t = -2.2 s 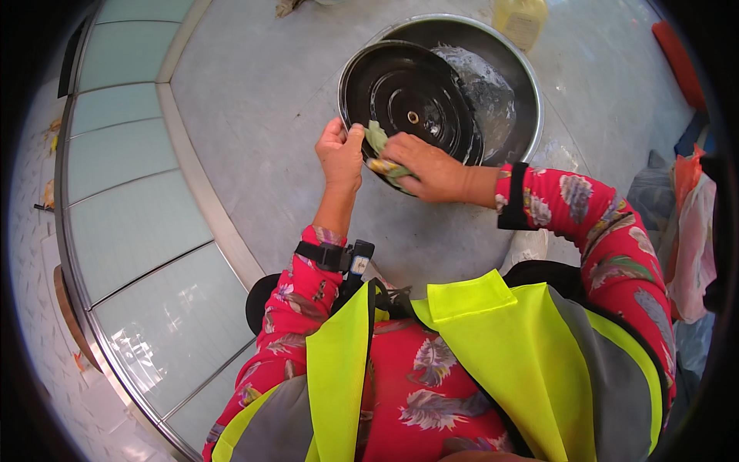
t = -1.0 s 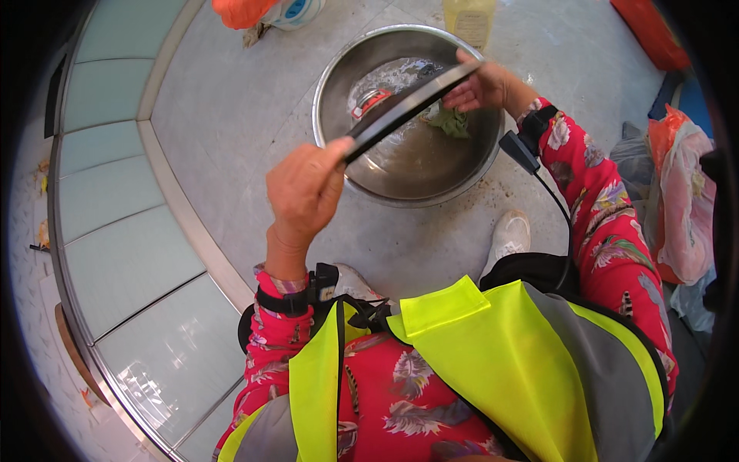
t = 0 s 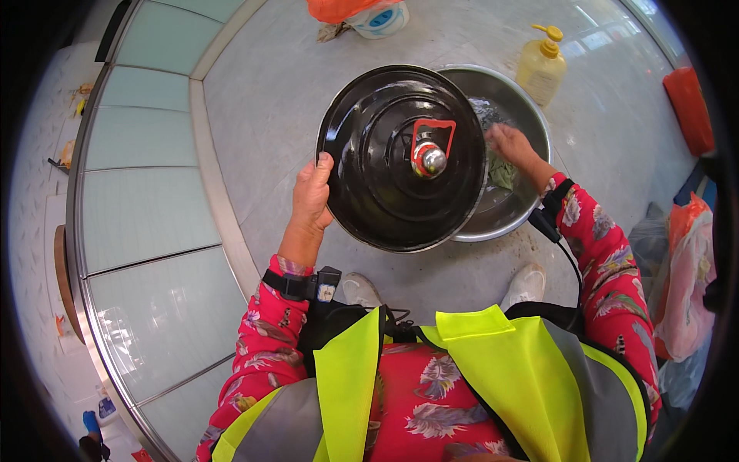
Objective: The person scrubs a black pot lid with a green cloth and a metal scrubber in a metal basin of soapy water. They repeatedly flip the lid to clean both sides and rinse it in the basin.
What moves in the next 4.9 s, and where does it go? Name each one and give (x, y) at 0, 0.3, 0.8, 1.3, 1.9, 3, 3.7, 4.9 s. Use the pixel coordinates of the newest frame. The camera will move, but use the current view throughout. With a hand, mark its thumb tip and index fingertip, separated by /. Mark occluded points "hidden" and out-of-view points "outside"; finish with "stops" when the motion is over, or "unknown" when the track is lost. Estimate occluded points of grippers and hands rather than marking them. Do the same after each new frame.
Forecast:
black pot lid with red handle: (402, 158) (391, 156) (390, 150) (409, 145) (379, 121) (378, 101) (376, 97) (384, 97)
green cloth: (501, 171) (492, 151) (397, 166) (426, 54) (481, 142) (463, 135) (453, 177) (497, 165)
left hand: (325, 151)/(342, 148) (328, 151)/(338, 148) (346, 157)/(346, 151) (366, 155)/(365, 149) (307, 147)/(313, 132) (288, 136)/(309, 121) (287, 137)/(311, 120) (279, 137)/(302, 119)
right hand: (491, 135)/(486, 135) (494, 188)/(483, 172) (433, 184)/(417, 157) (421, 64)/(404, 39) (473, 149)/(467, 125) (464, 156)/(448, 128) (467, 189)/(447, 180) (479, 114)/(488, 99)

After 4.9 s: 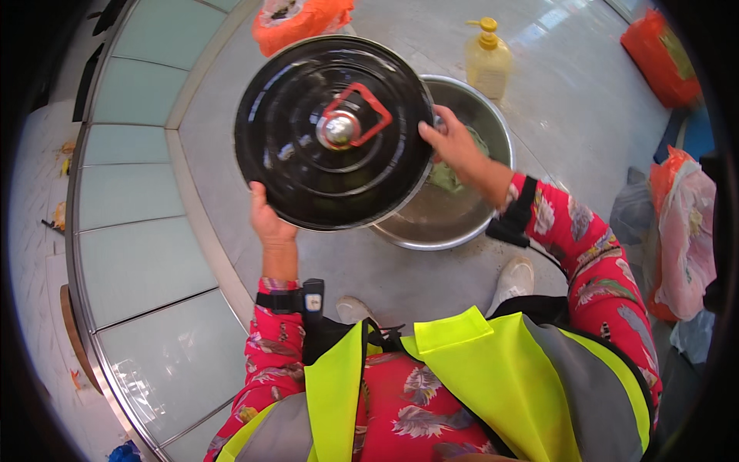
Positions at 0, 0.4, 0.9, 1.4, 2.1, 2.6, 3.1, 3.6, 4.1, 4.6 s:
black pot lid with red handle: (335, 132) (307, 145) (311, 158) (315, 164) (335, 162) (332, 162) stops
steel wool scrubber: hidden (445, 122) (421, 122) (432, 125) (451, 131) (449, 135) (455, 138) (465, 145) (456, 140) (468, 156)
left hand: (253, 181)/(271, 162) (242, 189)/(255, 173) (250, 193)/(261, 178) (255, 193)/(266, 182) (275, 184)/(286, 176) (279, 182)/(287, 176) (277, 181)/(285, 176) (276, 179)/(283, 175) (276, 178)/(286, 172) (281, 174)/(289, 172)
right hand: (421, 128)/(430, 111) (445, 122)/(448, 110) (436, 125)/(434, 120) (471, 119)/(470, 117) (469, 129)/(469, 130) (472, 135)/(470, 136) (474, 141)/(468, 141) (478, 146)/(473, 144) (475, 140)/(471, 140) (479, 149)/(476, 149)

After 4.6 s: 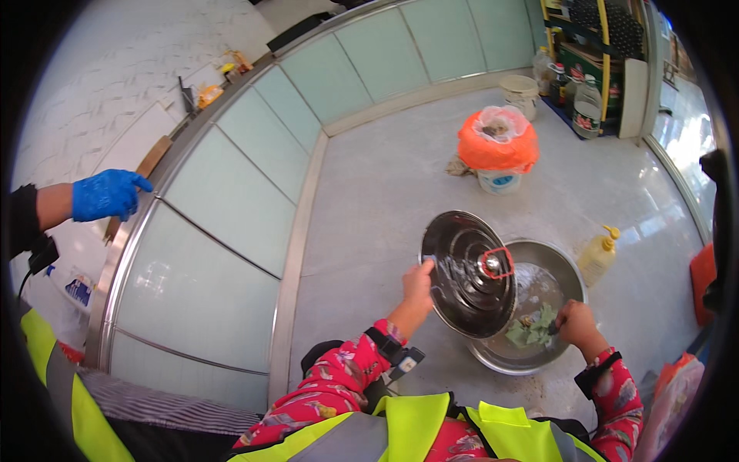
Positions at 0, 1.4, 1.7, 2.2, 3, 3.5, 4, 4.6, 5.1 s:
black pot lid with red handle: (468, 274) (472, 278) (471, 280) (471, 277) (485, 261) (490, 266) (497, 286) stops
steel wool scrubber: (553, 328) (487, 169) (538, 173) (553, 249) (573, 269) (567, 282) (565, 303) stops
left hand: (429, 257)/(434, 260) (429, 258)/(437, 259) (431, 261)/(439, 261) (427, 262)/(436, 262) (414, 253)/(430, 249) (420, 256)/(438, 254) (429, 258)/(432, 259) (443, 240)/(429, 253) (439, 249)/(441, 250)
right hand: (563, 326)/(561, 326) (512, 180)/(521, 170) (552, 186)/(561, 179) (565, 253)/(565, 245) (590, 269)/(587, 264) (576, 266)/(563, 266) (566, 267)/(551, 273) stops

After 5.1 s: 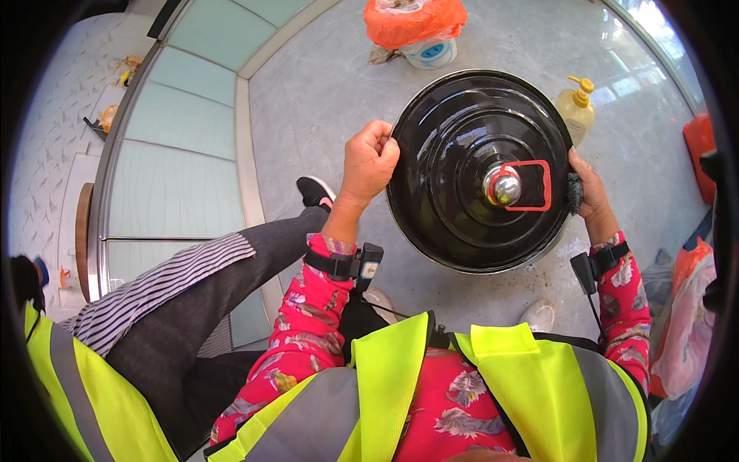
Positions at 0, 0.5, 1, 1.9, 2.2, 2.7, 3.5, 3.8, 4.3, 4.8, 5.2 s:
black pot lid with red handle: (480, 171) (481, 171) (473, 176) (471, 188) (474, 183) (474, 178) (471, 170) (472, 164) (470, 154) stops
steel wool scrubber: (574, 192) (575, 189) (570, 190) (563, 189) (567, 186) (567, 182) (564, 180) (567, 179) stops
left hand: (393, 140)/(396, 140) (393, 155)/(392, 158) (390, 138)/(372, 161) (387, 159)/(383, 165) (395, 162)/(393, 169) (395, 157)/(395, 159) (380, 162)/(389, 149) (386, 168)/(396, 146) (376, 153)/(378, 165) (376, 164)/(374, 181) (376, 162)/(368, 180)
right hand: (572, 148)/(552, 149) (571, 147)/(552, 149) (565, 145)/(548, 151) (553, 148)/(540, 159) (557, 146)/(544, 155) (560, 141)/(545, 148) (561, 139)/(544, 142) (564, 137)/(547, 137) (564, 134)/(548, 132) stops

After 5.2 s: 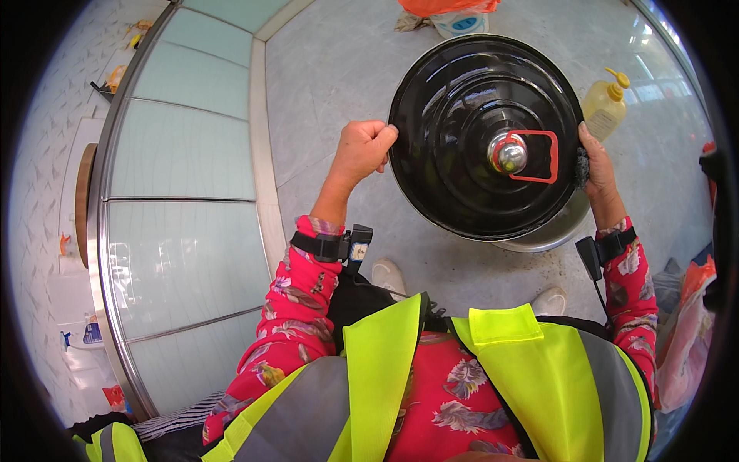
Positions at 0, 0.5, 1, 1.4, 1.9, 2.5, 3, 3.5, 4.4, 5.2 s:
black pot lid with red handle: (485, 137) (488, 138) (492, 145) (489, 133) (458, 116) (449, 117) (530, 155) (550, 174) (511, 147) (521, 163)
steel wool scrubber: (582, 166) (585, 167) (584, 173) (577, 172) (557, 179) (481, 88) (546, 120) (571, 104) (561, 107) (532, 77)
left hand: (391, 135)/(382, 151) (391, 138)/(388, 148) (401, 134)/(394, 144) (411, 118)/(413, 108) (382, 92)/(392, 82) (415, 87)/(430, 73) (523, 130)/(535, 121) (536, 155)/(542, 152) (467, 144)/(477, 131) (501, 142)/(500, 116)
right hand: (583, 123)/(565, 123) (584, 126)/(568, 122) (583, 132)/(567, 131) (580, 132)/(563, 130) (555, 140)/(546, 165) (479, 96)/(472, 67) (539, 111)/(541, 107) (561, 101)/(567, 98) (560, 92)/(556, 92) (510, 92)/(518, 83)

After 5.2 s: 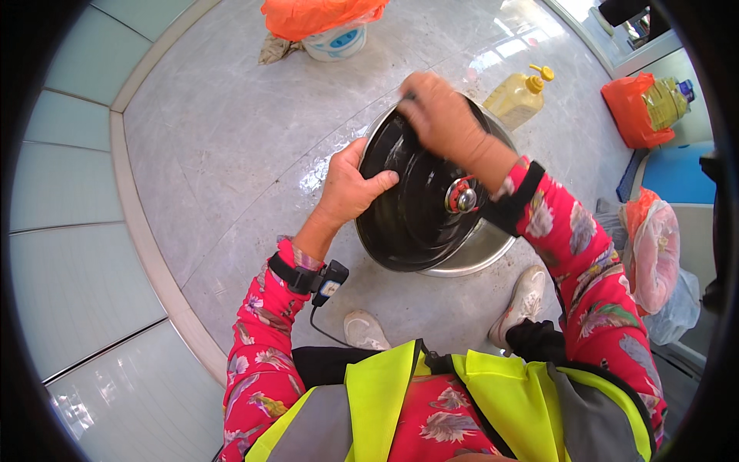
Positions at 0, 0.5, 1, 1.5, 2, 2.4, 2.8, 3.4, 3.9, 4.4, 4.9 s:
black pot lid with red handle: (423, 185) (434, 192) (436, 170) (434, 173) (436, 157) (427, 156) (414, 154) (414, 144) (424, 161) (425, 165) (429, 160)
steel wool scrubber: (409, 99) (458, 104) (499, 111) (477, 87) (500, 80) (421, 123) (446, 106) (512, 122) (508, 120) (507, 123) (501, 94)
left hand: (397, 173)/(391, 148) (397, 181)/(391, 158) (378, 170)/(377, 158) (392, 166)/(384, 146) (394, 164)/(381, 146) (391, 156)/(383, 146) (374, 152)/(373, 143) (323, 156)/(331, 146) (358, 170)/(348, 147) (360, 159)/(361, 157) (356, 154)/(361, 158)
right hand: (392, 123)/(397, 110) (407, 130)/(406, 112) (483, 102)/(486, 102) (460, 85)/(469, 65) (485, 83)/(501, 64) (428, 123)/(426, 108) (428, 114)/(431, 101) (511, 110)/(500, 104) (492, 121)/(493, 105) (485, 95)/(485, 102) (464, 84)/(463, 85)

